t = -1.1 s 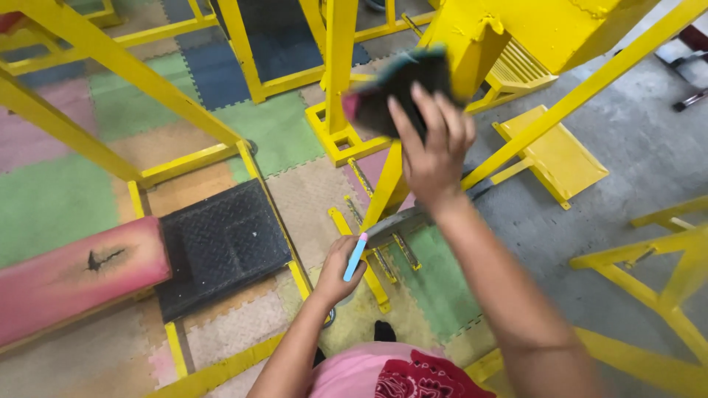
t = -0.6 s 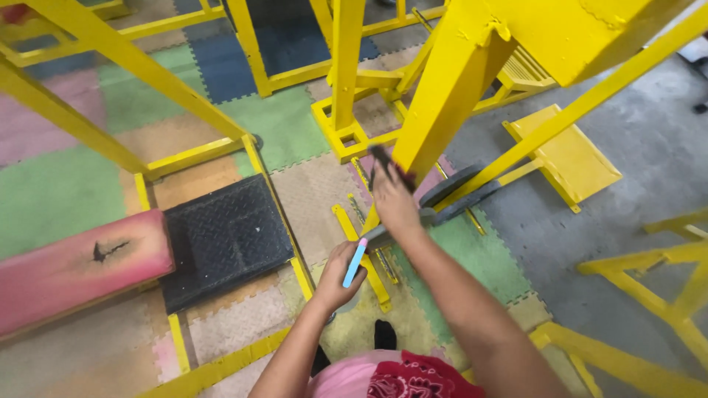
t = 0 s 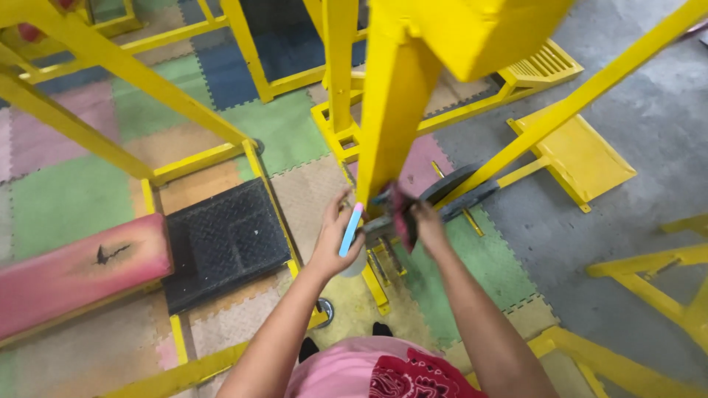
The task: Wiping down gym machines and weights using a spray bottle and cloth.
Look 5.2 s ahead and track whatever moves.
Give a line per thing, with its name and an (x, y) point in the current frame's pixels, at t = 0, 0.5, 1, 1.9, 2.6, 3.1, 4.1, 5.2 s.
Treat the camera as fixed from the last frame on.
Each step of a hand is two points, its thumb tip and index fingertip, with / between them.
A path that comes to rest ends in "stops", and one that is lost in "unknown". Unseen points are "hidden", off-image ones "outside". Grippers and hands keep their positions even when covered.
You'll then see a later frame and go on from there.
spray bottle with blue and pink head: (350, 241) (379, 228) (387, 226) (368, 263) (347, 263) (353, 272) (366, 259) (376, 257)
black, pink and teal cleaning cloth: (402, 216) (430, 105) (391, 178) (391, 216) (393, 212) (369, 225) (403, 202) (407, 212)
left hand: (359, 235)/(361, 214) (388, 219)/(391, 200) (393, 217)/(396, 201) (378, 262)/(377, 238) (355, 265)/(359, 247) (366, 272)/(370, 246) (374, 263)/(377, 242) (383, 258)/(383, 241)
right hand: (413, 209)/(407, 200) (462, 68)/(437, 56) (399, 171)/(388, 168) (388, 238)/(382, 218) (403, 219)/(403, 209) (369, 242)/(361, 224) (415, 205)/(411, 209) (417, 213)/(413, 211)

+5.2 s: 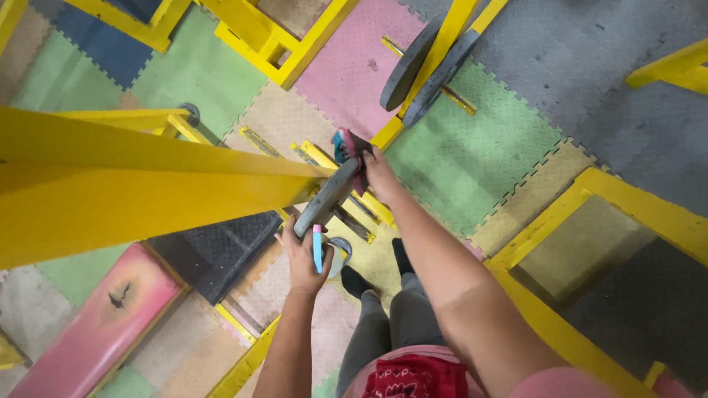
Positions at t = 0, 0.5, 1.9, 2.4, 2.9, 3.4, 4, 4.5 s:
spray bottle with blue and pink head: (321, 253) (319, 267) (313, 272) (306, 265) (300, 265) (289, 284) (289, 291) (313, 304)
black, pink and teal cleaning cloth: (352, 155) (308, 191) (316, 182) (355, 166) (338, 221) (345, 228) (346, 223) (368, 269)
left hand: (330, 248)/(321, 230) (331, 264)/(316, 239) (326, 265)/(317, 246) (315, 263)/(318, 243) (309, 263)/(313, 244) (298, 281)/(299, 263) (301, 291)/(302, 273) (322, 305)/(327, 283)
right hand: (364, 152)/(359, 148) (310, 215)/(307, 200) (314, 200)/(316, 176) (352, 180)/(358, 166) (339, 238)/(339, 212) (326, 229)/(345, 223) (352, 239)/(364, 222) (367, 274)/(373, 260)

